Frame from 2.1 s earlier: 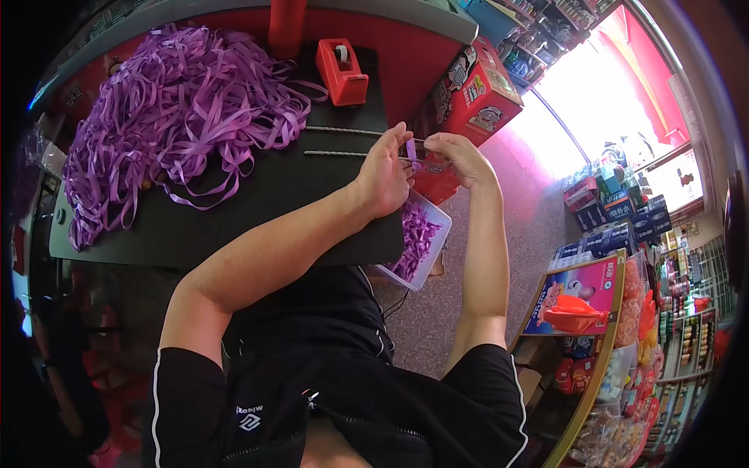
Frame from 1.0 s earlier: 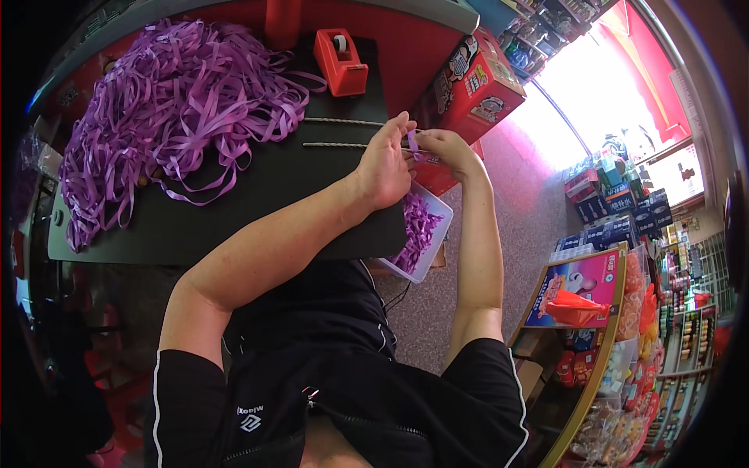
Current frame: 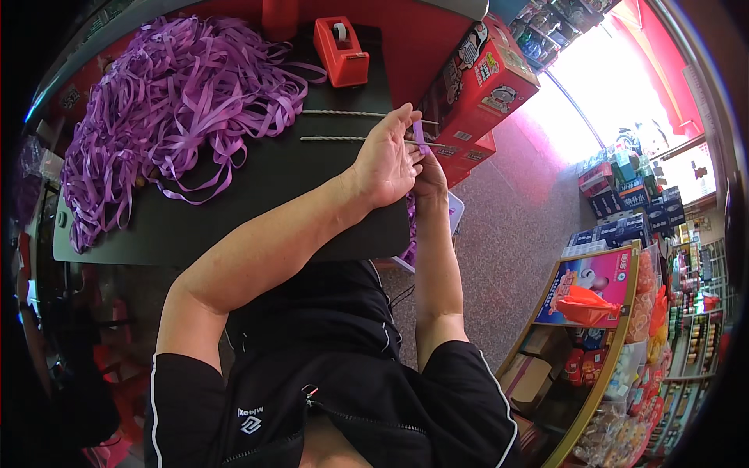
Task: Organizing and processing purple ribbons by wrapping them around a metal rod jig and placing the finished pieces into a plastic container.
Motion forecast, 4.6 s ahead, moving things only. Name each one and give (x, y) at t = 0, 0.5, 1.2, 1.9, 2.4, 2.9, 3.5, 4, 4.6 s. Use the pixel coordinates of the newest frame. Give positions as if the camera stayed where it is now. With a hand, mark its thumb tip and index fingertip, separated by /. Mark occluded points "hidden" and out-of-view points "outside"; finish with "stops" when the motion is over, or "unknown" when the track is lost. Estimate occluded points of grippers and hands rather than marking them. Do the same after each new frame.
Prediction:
left hand: (404, 104)/(422, 118) (405, 104)/(424, 116) (402, 104)/(424, 116) (396, 101)/(418, 115) (400, 100)/(419, 114) (402, 100)/(423, 114) (402, 100)/(423, 113) (403, 102)/(421, 116) (409, 136)/(411, 120)
right hand: (423, 140)/(405, 135) (437, 125)/(416, 133) (441, 129)/(433, 138) (414, 135)/(406, 131) (434, 136)/(423, 141) (425, 129)/(433, 133) (427, 129)/(431, 136) (434, 125)/(431, 134) (438, 112)/(437, 115)

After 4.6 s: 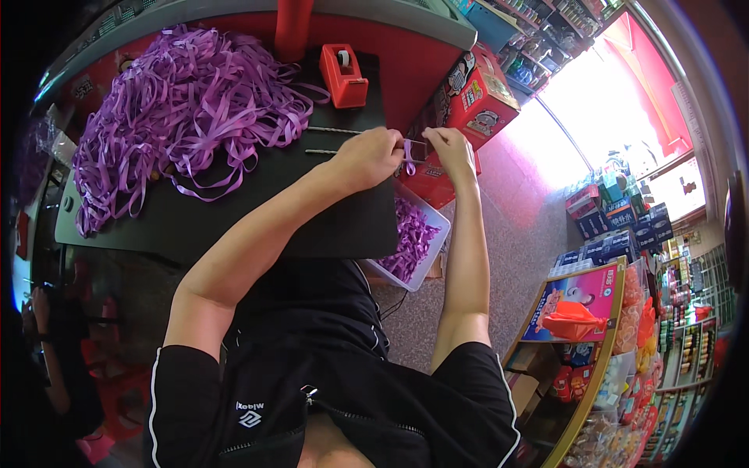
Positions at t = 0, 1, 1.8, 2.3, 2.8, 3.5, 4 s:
purple ribbon: (408, 156) (412, 154) (412, 154) (416, 158) (419, 155) (424, 159) (431, 156)
left hand: (400, 154)/(402, 140) (396, 173)/(392, 138) stops
right hand: (426, 134)/(426, 137) (428, 150)/(422, 160) (425, 139)/(421, 141) (415, 138)/(409, 137) (424, 158)/(419, 163) (425, 140)/(418, 139) (433, 158)/(430, 165)

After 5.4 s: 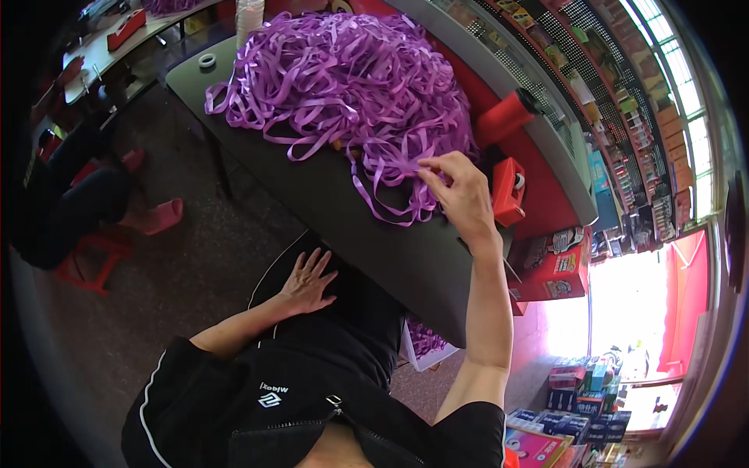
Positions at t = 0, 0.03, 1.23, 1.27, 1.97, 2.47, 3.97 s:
purple ribbon: (412, 170) (409, 166) (495, 236) (502, 232) (482, 357) (484, 388) (504, 283)
left hand: (335, 298)/(336, 270) (335, 298)/(336, 271) (328, 299)/(332, 276) (327, 300)/(331, 276) (429, 294)/(448, 287) (410, 159)/(424, 132) (515, 279)/(515, 277)
right hand: (431, 178)/(432, 165) (422, 172)/(425, 159) (553, 282)/(545, 274) (569, 294)/(560, 290) (529, 434)/(525, 430) (520, 370)/(517, 369) (495, 290)/(491, 287)

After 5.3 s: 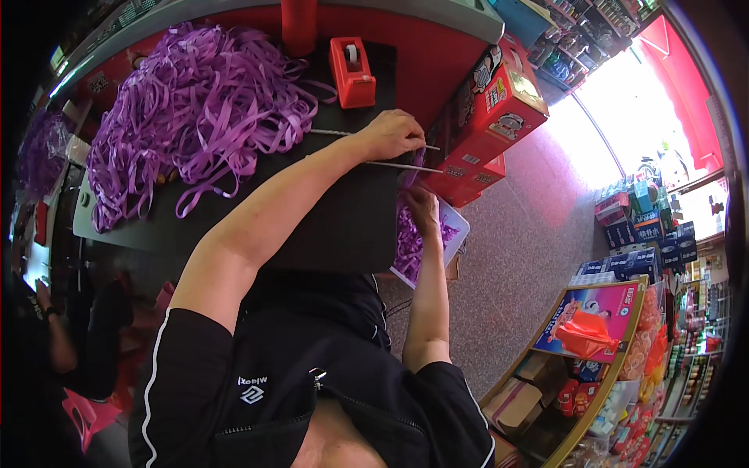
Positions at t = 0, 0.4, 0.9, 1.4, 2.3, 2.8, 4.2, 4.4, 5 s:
purple ribbon: (413, 172) (408, 190) (409, 187) (409, 181) (407, 173) (401, 182) (409, 231) (405, 229) (421, 238)
right hand: (402, 192)/(404, 188) (394, 234)/(391, 230) (403, 235)/(401, 227) (397, 215)/(398, 214) (393, 202)/(388, 199) (386, 219)/(392, 216) (401, 316)/(395, 311) (391, 315)/(386, 311) (420, 340)/(417, 317)

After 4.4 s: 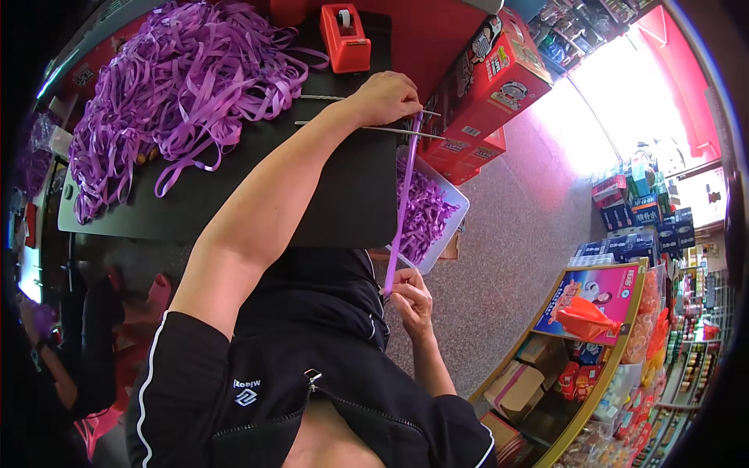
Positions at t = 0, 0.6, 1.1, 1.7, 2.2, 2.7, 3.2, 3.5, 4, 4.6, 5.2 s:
purple ribbon: (404, 201) (423, 208) (420, 199) (465, 82) (434, 75) (434, 75) (413, 103) (412, 134) (413, 149) (423, 149) (427, 106)
left hand: (418, 109)/(412, 105) (416, 107)/(411, 105) (422, 110)/(421, 108) (422, 112)/(419, 114) (416, 115)/(414, 119) (414, 113)/(408, 122) (403, 101)/(407, 105) (401, 99)/(410, 106) (407, 103)/(413, 110) stops
right hand: (392, 297)/(386, 292) (428, 322)/(424, 297) (402, 313)/(406, 280) (536, 20)/(515, 6) (463, 10)/(439, 12) (474, 8)/(444, 6) (423, 50)/(405, 52) (408, 75)/(393, 78) (412, 206)/(402, 207) (466, 200)/(449, 196) (461, 67)/(435, 67)

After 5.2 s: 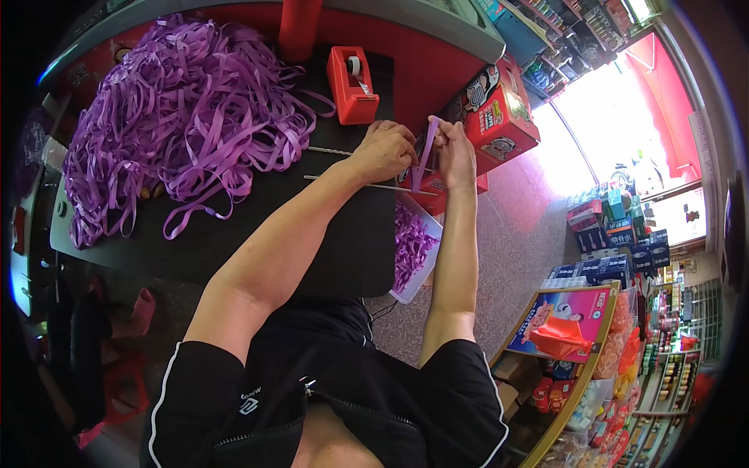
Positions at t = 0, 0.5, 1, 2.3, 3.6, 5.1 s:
purple ribbon: (424, 158) (412, 169) (410, 173) (404, 205) (414, 160) (411, 178)
left hand: (404, 159)/(411, 162) (405, 146)/(417, 140) (401, 151)/(419, 139) (413, 166)/(413, 157) (402, 165)/(411, 146) (401, 169)/(412, 162)
right hand: (459, 122)/(434, 119) (428, 131)/(404, 133) (426, 163)/(414, 155) (393, 274)/(390, 264) (423, 129)/(412, 127) (409, 198)/(403, 192)

